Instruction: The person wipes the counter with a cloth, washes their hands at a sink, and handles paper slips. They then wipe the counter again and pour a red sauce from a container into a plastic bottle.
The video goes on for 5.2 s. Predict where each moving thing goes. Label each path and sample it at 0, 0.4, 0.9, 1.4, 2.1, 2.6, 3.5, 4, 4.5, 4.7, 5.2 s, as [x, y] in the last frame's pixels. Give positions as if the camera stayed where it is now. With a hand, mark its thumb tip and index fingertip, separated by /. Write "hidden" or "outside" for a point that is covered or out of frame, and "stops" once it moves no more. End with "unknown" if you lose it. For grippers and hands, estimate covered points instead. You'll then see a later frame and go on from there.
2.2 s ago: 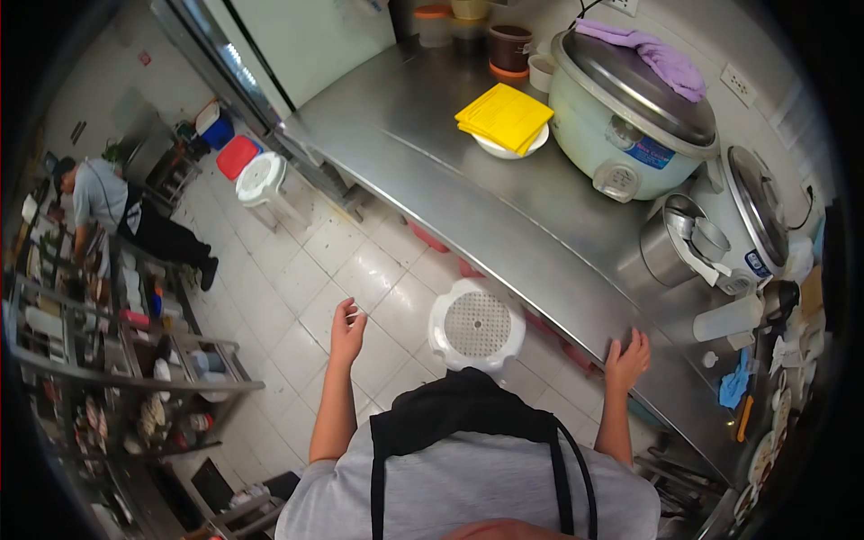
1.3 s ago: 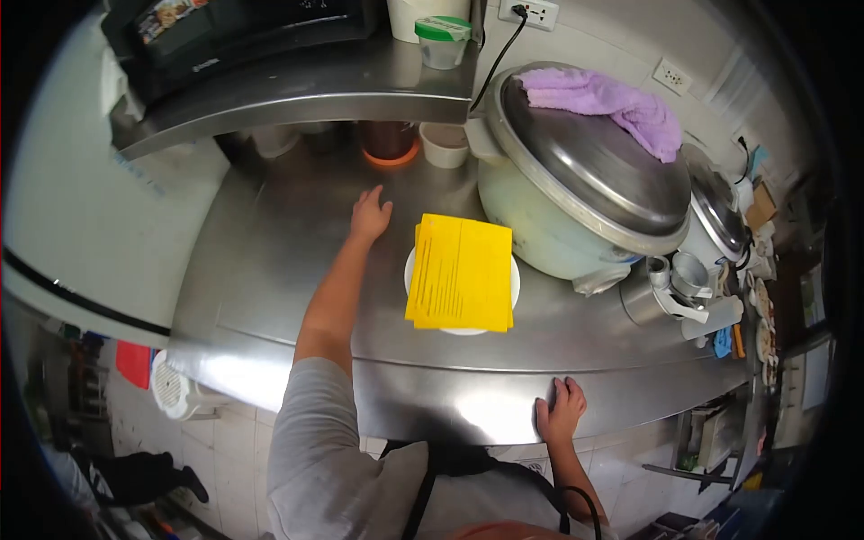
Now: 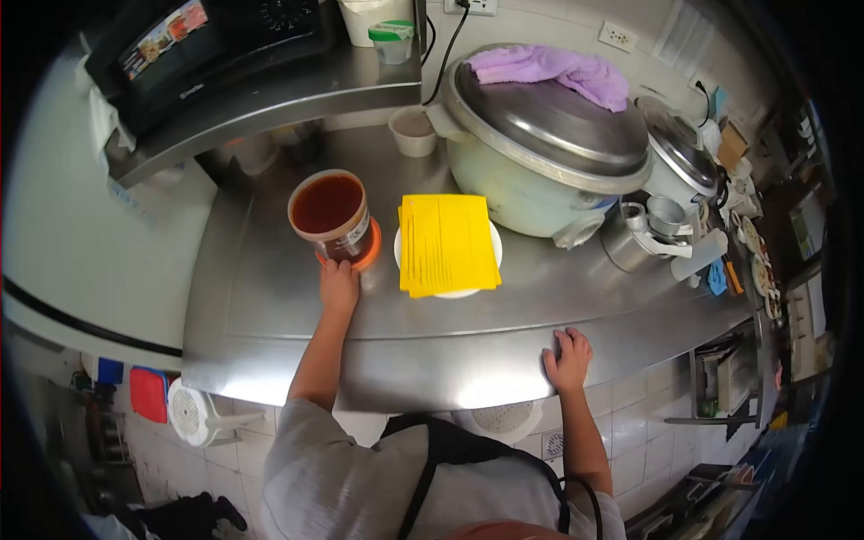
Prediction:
clear tub of red sauce: [333, 216] [354, 318] [460, 364] [579, 308] [608, 268] [679, 290] [671, 272] stops
orange round lid: [356, 248] [378, 333] [465, 372] [565, 331] [594, 291] [661, 302] [659, 288] stops
left hand: [356, 271]/[349, 270] [385, 371]/[378, 366] [477, 417]/[473, 417] [579, 368]/[575, 367] [624, 326]/[622, 319] [702, 320]/[707, 307] [776, 234]/[778, 229] [787, 191]/[787, 185] [811, 155]/[803, 146] unknown
right hand: [550, 353]/[561, 334] [572, 386]/[586, 369] [593, 512]/[603, 506] [618, 484]/[623, 478] [622, 466]/[620, 463] [702, 405]/[694, 406] [782, 324]/[779, 326] stops

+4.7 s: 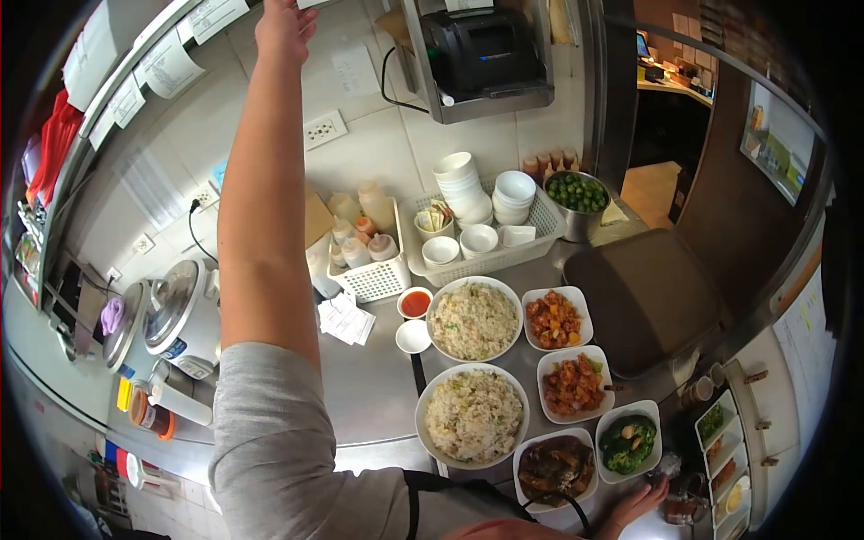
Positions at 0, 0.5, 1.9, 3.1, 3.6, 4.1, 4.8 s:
white printed paper slip: [311, 3] outside hidden hidden hidden hidden hidden
white printed paper slip: [170, 67] [170, 67] [170, 67] outside outside stops
white printed paper slip: [127, 101] [127, 101] [127, 101] [127, 101] [127, 99] [233, 6] [232, 5]
left hand: outside outside outside outside [119, 106]/[141, 104] [256, 3]/[257, 6] [461, 5]/outside

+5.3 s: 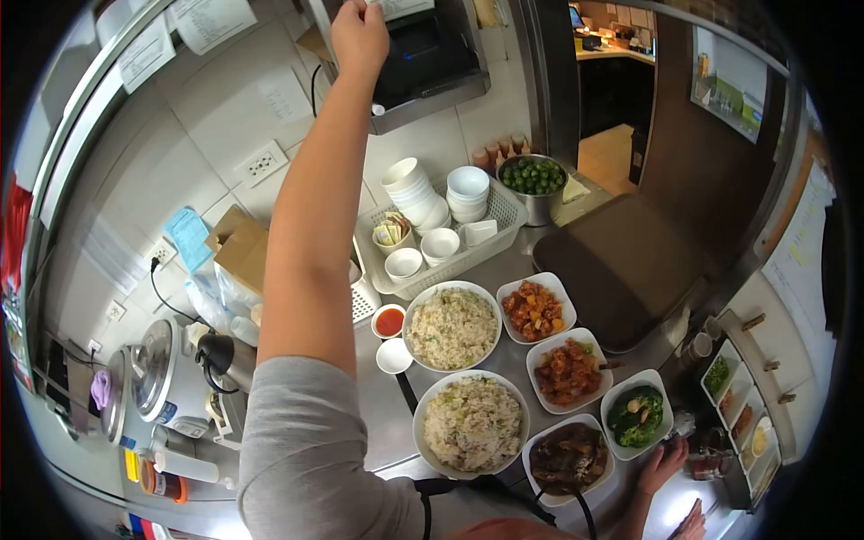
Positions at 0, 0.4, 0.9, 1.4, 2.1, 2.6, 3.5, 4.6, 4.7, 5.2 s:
white printed paper slip: [402, 7] [319, 80] [201, 402] [176, 492] [50, 252] [51, 212] hidden hidden hidden hidden
white printed paper slip: hidden hidden hidden hidden [170, 489] [174, 505] outside hidden hidden hidden
left hand: [374, 6]/[367, 12] [281, 109]/[296, 99] [190, 404]/[194, 388] [175, 499]/[189, 494] [162, 495]/[163, 482] [183, 512]/[188, 510] unknown
right hand: [663, 447]/[680, 438] [664, 448]/[680, 439] [418, 450]/[424, 424] [179, 489]/[180, 484] [63, 270]/[49, 239] [59, 233]/[60, 201] unknown

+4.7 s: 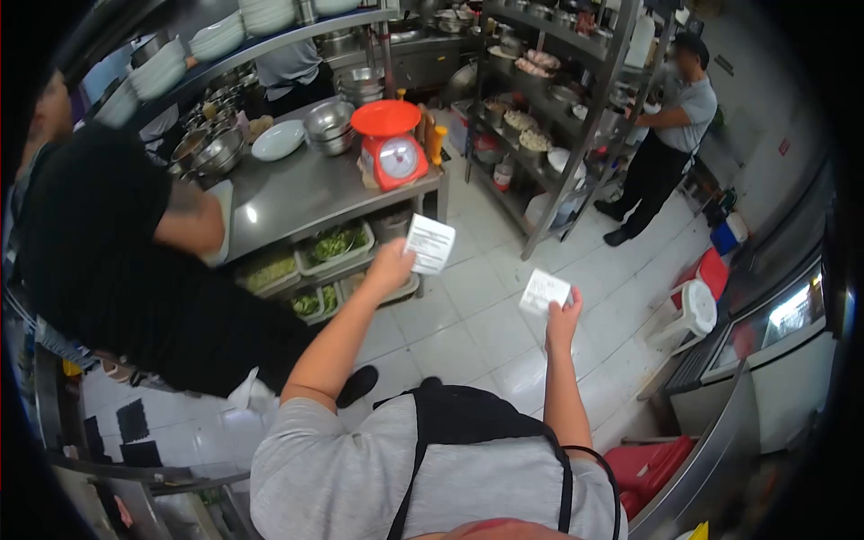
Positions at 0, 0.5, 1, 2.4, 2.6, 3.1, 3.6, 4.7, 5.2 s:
white printed paper slip: [429, 244] [388, 27] outside hidden hidden hidden hidden hidden hidden
white printed paper slip: [545, 293] [584, 274] [528, 199] [652, 168] [649, 157] [673, 100] [657, 17] outside hidden
left hand: [412, 256]/[415, 252] [376, 25]/[362, 11] outside [649, 157]/[646, 161] [645, 149]/[643, 150] [635, 127]/[635, 127] [635, 118]/[629, 118] [640, 151]/[632, 154] [652, 280]/[652, 290]
right hand: [555, 305]/[575, 290] [591, 275]/[605, 270] [536, 204]/[546, 192] [659, 171]/[661, 167] [658, 163]/[656, 157] [681, 109]/[677, 97] [663, 23]/[666, 16] [629, 0]/outside [639, 118]/[627, 107]

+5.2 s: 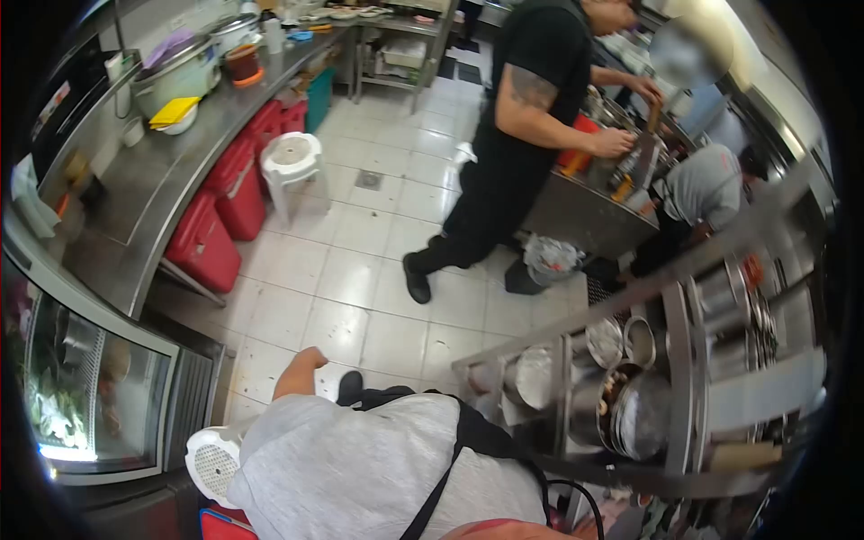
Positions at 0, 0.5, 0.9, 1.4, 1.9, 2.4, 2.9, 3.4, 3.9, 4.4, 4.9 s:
left hand: [328, 362]/[317, 359] [288, 316]/[281, 314] [276, 281]/[270, 289] [291, 204]/[283, 209] [267, 75]/[261, 73] [263, 75]/[253, 74] [259, 79]/[248, 80] [253, 79]/[245, 81] [273, 63]/[266, 64] [262, 72]/[255, 77] [256, 68]/[248, 73]
right hand: [587, 424]/[613, 411] [446, 329]/[458, 311] [458, 282]/[459, 276] [393, 168]/[397, 170] [409, 160]/[414, 164] [359, 59]/[359, 61] [283, 32]/[285, 26] [280, 30]/[273, 28] [296, 34]/[281, 32] [299, 37]/[284, 30] [296, 33]/[291, 30]

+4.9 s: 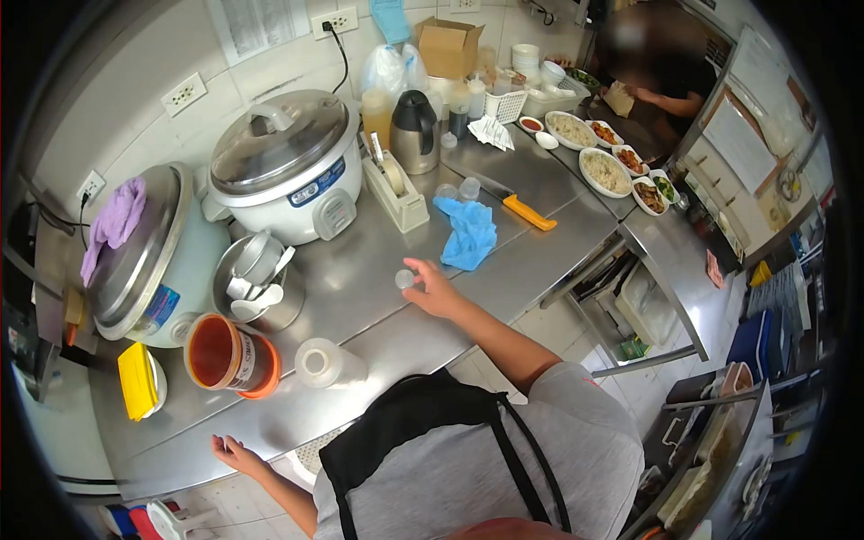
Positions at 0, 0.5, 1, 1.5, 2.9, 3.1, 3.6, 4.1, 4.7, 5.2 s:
clear tub of red sauce: [228, 355] [228, 355] [228, 355] [228, 355] [224, 353] [220, 353] [213, 353] [196, 341] [250, 290] [283, 280]
small translucent bottle cap: [405, 279] [406, 277] [408, 275] [345, 270] hidden hidden hidden hidden [336, 319] [336, 319]
left hand: [224, 438]/[213, 436] [256, 438]/[243, 438] [282, 434]/[266, 432] [194, 411]/[195, 404] [169, 373]/[187, 349] [168, 378]/[188, 347] [171, 386]/[182, 349] [136, 360]/[159, 324] [157, 295]/[209, 253] unknown
right hand: [406, 294]/[407, 260] [412, 300]/[404, 281] [422, 305]/[414, 290] [351, 278]/[340, 274] [201, 303]/[227, 323] [195, 307]/[218, 328] [184, 292]/[193, 331] [175, 252]/[171, 311] [267, 193]/[233, 249] [323, 206]/[275, 239]

